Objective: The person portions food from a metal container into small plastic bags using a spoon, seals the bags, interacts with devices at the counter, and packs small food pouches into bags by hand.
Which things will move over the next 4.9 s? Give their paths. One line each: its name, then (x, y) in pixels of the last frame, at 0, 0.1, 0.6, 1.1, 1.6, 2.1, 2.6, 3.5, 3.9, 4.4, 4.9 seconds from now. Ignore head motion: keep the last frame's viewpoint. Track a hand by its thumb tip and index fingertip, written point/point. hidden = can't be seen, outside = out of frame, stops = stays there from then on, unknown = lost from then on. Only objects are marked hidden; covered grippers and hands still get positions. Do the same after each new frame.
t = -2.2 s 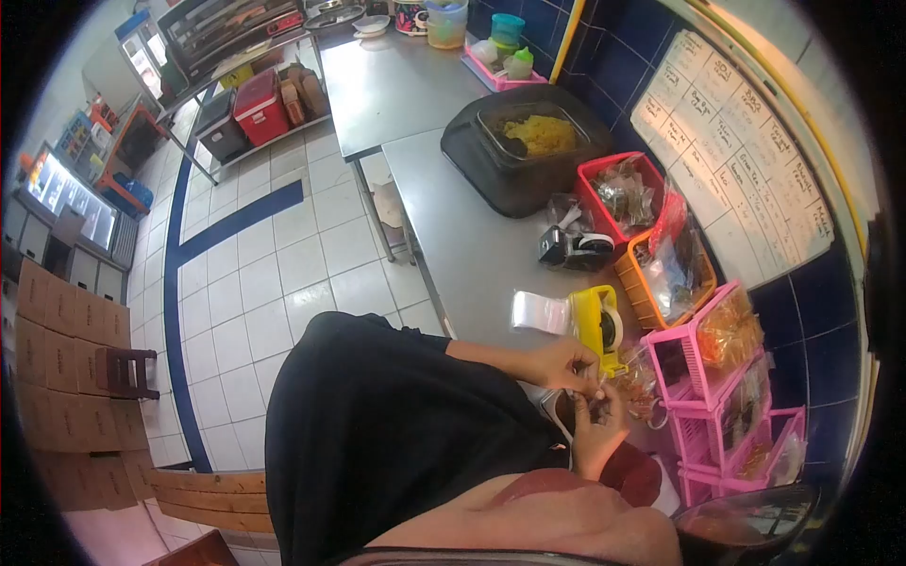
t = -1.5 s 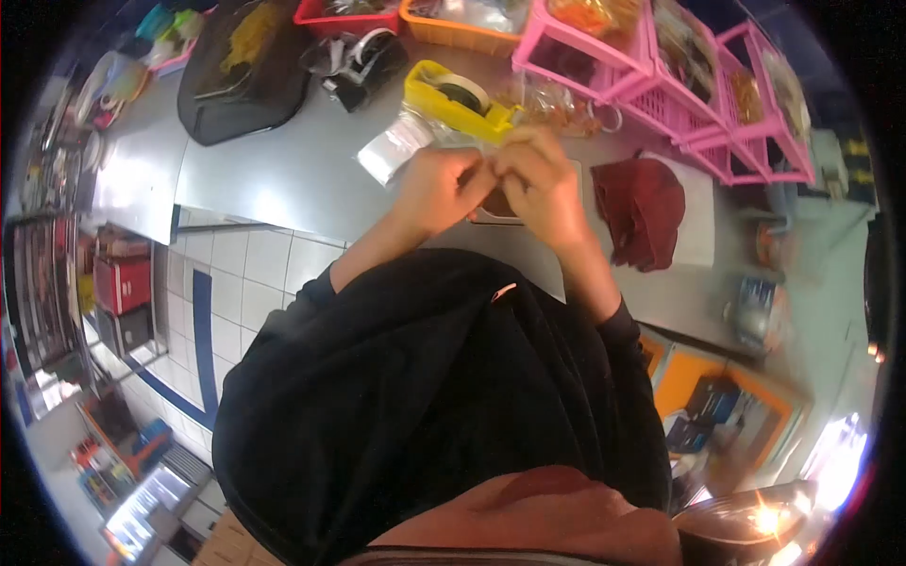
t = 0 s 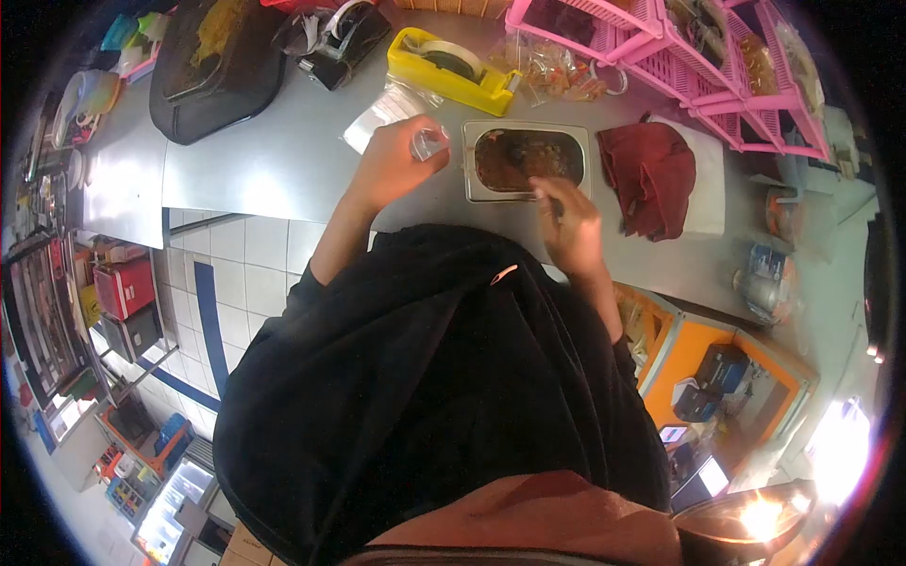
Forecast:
long black spoon: (535, 185) (525, 195) (531, 184) (511, 210) (551, 183) (618, 182) (642, 178) (608, 244) (609, 249) (631, 240) (669, 187)
small clear zip bag: (428, 143) (437, 151) (443, 161) (445, 165) (448, 163) (487, 130) (521, 140) (535, 161) (537, 163) (534, 164) (500, 149)
left hand: (443, 150)/(438, 135) (450, 161)/(449, 142) (449, 173)/(451, 158) (461, 181)/(461, 161) (460, 183)/(459, 165) (493, 134)/(492, 108) (536, 155)/(534, 115) (554, 175)/(556, 139) (548, 176)/(554, 146) (549, 182)/(560, 147) (525, 146)/(530, 116)
right hand: (542, 191)/(541, 185) (522, 196)/(520, 190) (546, 181)/(532, 181) (513, 213)/(508, 204) (594, 204)/(574, 190) (686, 228)/(666, 208) (739, 215)/(710, 195) (622, 274)/(627, 255) (627, 280)/(632, 258) (670, 262)/(666, 251) (737, 226)/(719, 202)

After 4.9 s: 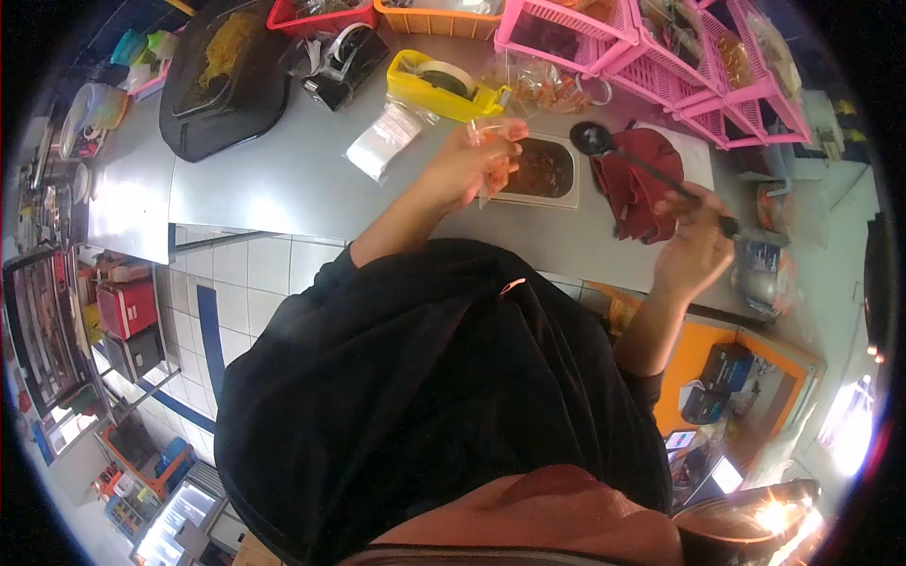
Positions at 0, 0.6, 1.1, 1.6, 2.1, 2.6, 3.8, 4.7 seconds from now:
long black spoon: (648, 173) (604, 148) stops
pack of small plastic bags: (385, 141) (385, 141) (385, 141) (385, 141) (385, 141) (398, 124) (492, 162) (492, 158)
small clear zip bag: (493, 156) (510, 169) (529, 149) (516, 165) (502, 169) hidden hidden hidden
left hand: (515, 151)/(518, 124) (531, 171)/(539, 112) (510, 141)/(516, 129) (516, 171)/(520, 157) (482, 169)/(493, 159) (405, 149)/(372, 112) (490, 192)/(500, 121) (477, 194)/(489, 116)
right hand: (717, 202)/(698, 183) (541, 160)/(542, 152) (561, 158)/(559, 152) (534, 175)/(538, 166) (529, 172)/(535, 173) (663, 92)/(679, 85) (535, 172)/(536, 158) (564, 143)/(565, 136)

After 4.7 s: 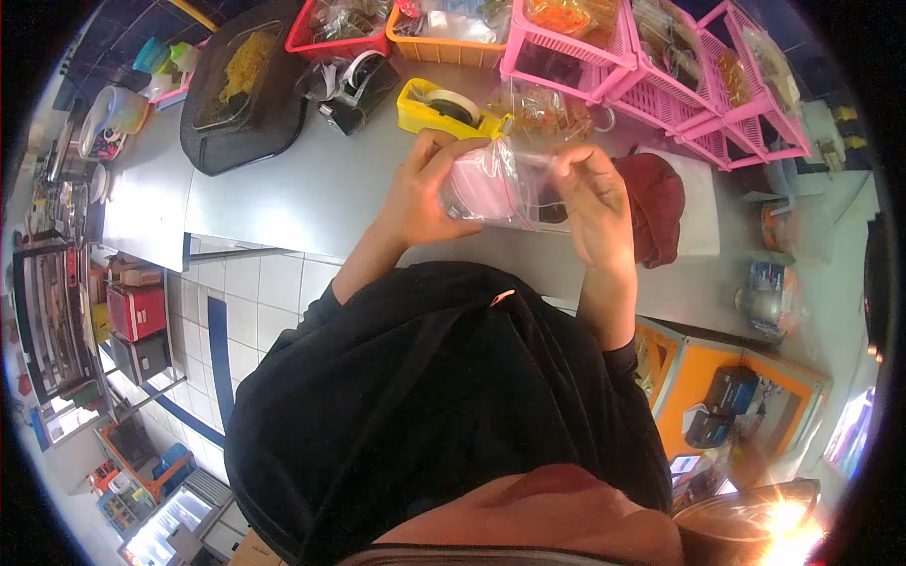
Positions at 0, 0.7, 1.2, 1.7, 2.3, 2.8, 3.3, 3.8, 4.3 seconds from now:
long black spoon: (567, 175) (567, 175) (567, 175) (567, 175) (567, 175) (536, 202) (527, 205) stops
pack of small plastic bags: (488, 184) (410, 158) stops
small clear zip bag: (529, 177) (523, 168) (495, 189) (500, 172) (454, 163) (398, 145) (445, 193) (441, 183) (451, 193)
left hand: (476, 218)/(486, 144) (494, 181)/(491, 188) (504, 196)/(486, 207) (500, 191)/(482, 201) (475, 156)/(473, 137) (424, 140)/(413, 123) (454, 208)/(458, 192) (451, 201)/(452, 183) (458, 209)/(458, 190)
right hand: (555, 169)/(556, 162) (564, 156)/(571, 151) (506, 205)/(509, 198) (518, 187)/(517, 180) (616, 143)/(628, 158) (537, 205)/(537, 206) (540, 206)/(529, 212) (550, 215)/(544, 214) (534, 206)/(532, 206)

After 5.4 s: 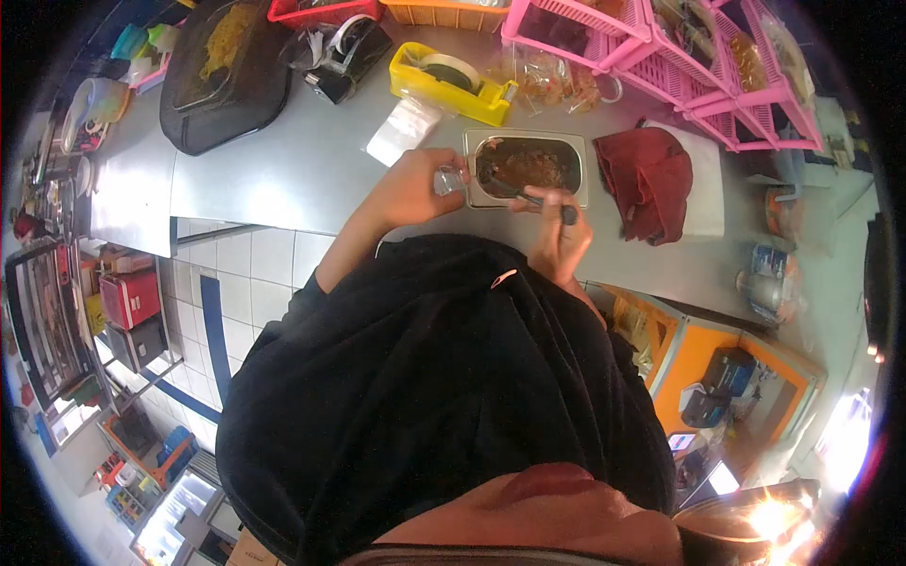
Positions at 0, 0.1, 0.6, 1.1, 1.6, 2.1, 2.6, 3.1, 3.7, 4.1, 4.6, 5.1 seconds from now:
long black spoon: (527, 197) (540, 192) (557, 193) (617, 167) (568, 198) (571, 203) (572, 211) (574, 215) (650, 169) (529, 178) stops
small clear zip bag: (450, 180) (449, 181) (436, 161) (503, 145) (510, 159) (510, 160) (508, 162) (507, 162) (481, 135) (501, 152) (538, 160) (525, 169)
left hand: (460, 196)/(462, 176) (459, 199)/(460, 179) (450, 178)/(449, 158) (505, 152)/(505, 119) (525, 173)/(526, 138) (527, 177)/(521, 138) (527, 175)/(528, 142) (529, 172)/(530, 141) (506, 154)/(508, 127) (505, 135)/(508, 87) (509, 156)/(512, 148) (513, 157)/(519, 148)
right hand: (550, 192)/(532, 192) (576, 192)/(551, 188) (611, 211)/(586, 201) (706, 194)/(676, 185) (587, 212)/(594, 195) (580, 241)/(594, 215) (590, 250)/(600, 221) (587, 254)/(603, 226) (735, 219)/(707, 194) (570, 167)/(589, 133) (573, 162)/(566, 160) (546, 177)/(548, 172)

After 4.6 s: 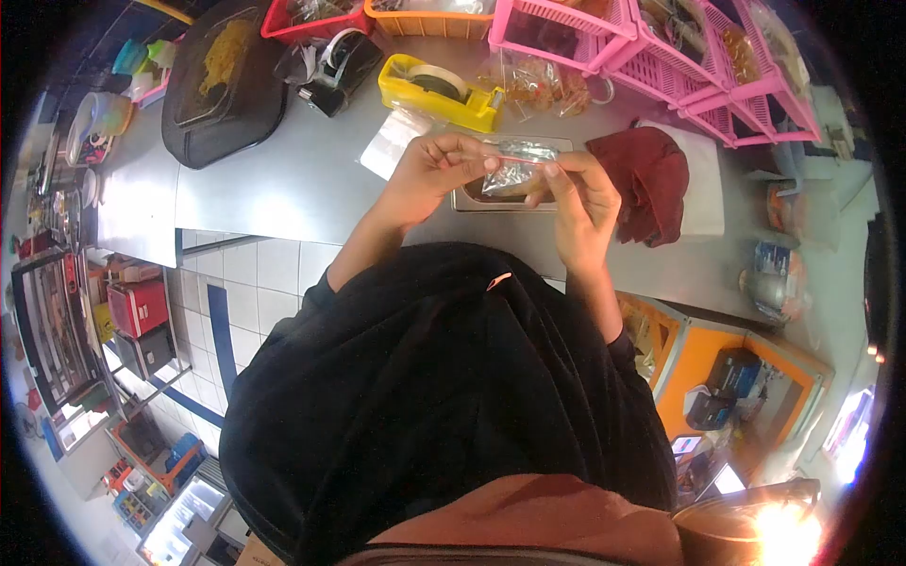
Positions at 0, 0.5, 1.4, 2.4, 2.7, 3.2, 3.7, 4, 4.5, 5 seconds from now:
pack of small plastic bags: (394, 141) (394, 141) (394, 141) (430, 144) (459, 166) (464, 166) (369, 139) stops
small clear zip bag: (517, 167) (502, 176) (490, 184) hidden hidden hidden hidden hidden hidden hidden
small clear zip bag: hidden hidden hidden hidden hidden hidden (518, 134) (504, 154) (471, 171) (470, 151)
left hand: (488, 164)/(492, 156) (490, 165)/(497, 156) (466, 173)/(467, 169) (440, 162)/(400, 113) (466, 187)/(448, 129) (460, 194)/(455, 127) (454, 157)/(473, 122) (474, 169)/(470, 170) (482, 183)/(463, 196) (465, 163)/(453, 174)
right hand: (549, 167)/(543, 165) (524, 183)/(525, 178) (519, 173)/(522, 172) (475, 149)/(465, 125) (508, 162)/(503, 141) (511, 163)/(525, 168) (571, 124)/(575, 126) (551, 127)/(571, 129) (481, 187)/(488, 180) (487, 164)/(479, 151)

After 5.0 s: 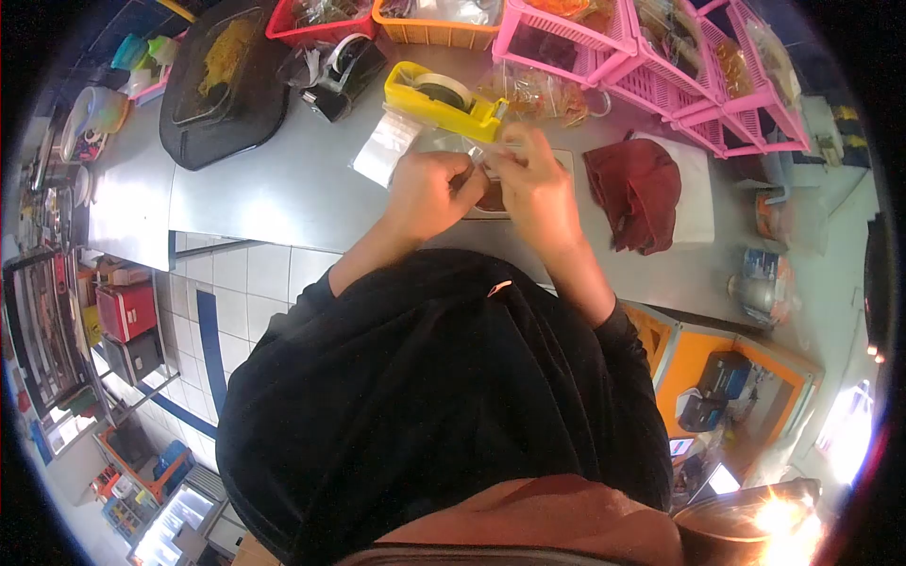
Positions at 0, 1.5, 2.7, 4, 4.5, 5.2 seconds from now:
long black spoon: hidden (516, 206) (516, 199) (533, 189) (505, 212) (529, 185)
small clear zip bag: (481, 160) (396, 140) (416, 167) (424, 179) (432, 180) (432, 183)
left hand: (476, 172)/(464, 182) (419, 144)/(412, 128) (430, 179)/(431, 158) (437, 191)/(442, 174) (434, 197)/(446, 179) (444, 201)/(451, 167)
right hand: (498, 174)/(491, 161) (529, 207)/(532, 202) (540, 195)/(537, 195) (568, 188)/(563, 190) (510, 217)/(514, 213) (571, 168)/(557, 173)

